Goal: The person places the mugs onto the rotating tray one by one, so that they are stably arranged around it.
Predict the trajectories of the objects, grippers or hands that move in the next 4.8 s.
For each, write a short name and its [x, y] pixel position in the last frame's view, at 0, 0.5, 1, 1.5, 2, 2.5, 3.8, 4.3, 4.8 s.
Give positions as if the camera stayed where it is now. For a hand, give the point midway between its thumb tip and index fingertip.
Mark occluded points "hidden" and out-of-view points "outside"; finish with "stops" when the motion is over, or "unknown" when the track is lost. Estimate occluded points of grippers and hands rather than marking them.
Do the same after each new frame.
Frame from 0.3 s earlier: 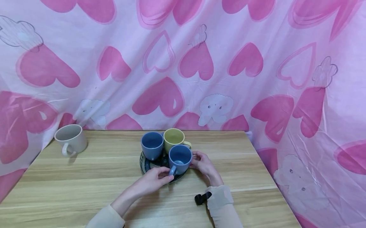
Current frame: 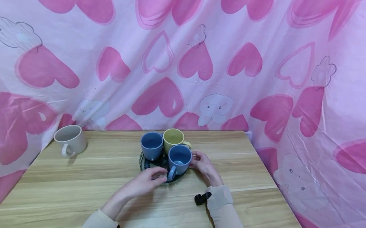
left hand: [168, 176] [144, 170] [116, 164] [98, 161] [83, 160] [68, 159] [71, 150] [65, 152] [63, 153]

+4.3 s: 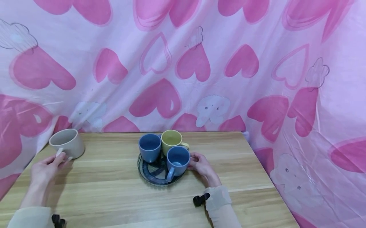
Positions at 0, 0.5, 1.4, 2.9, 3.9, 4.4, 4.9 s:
beige ceramic mug: [67, 144] [66, 144] [87, 143] [139, 154] [157, 166] [156, 166] [153, 165]
left hand: [62, 154] [59, 156] [74, 158] [120, 164] [137, 169] [137, 167] [136, 165]

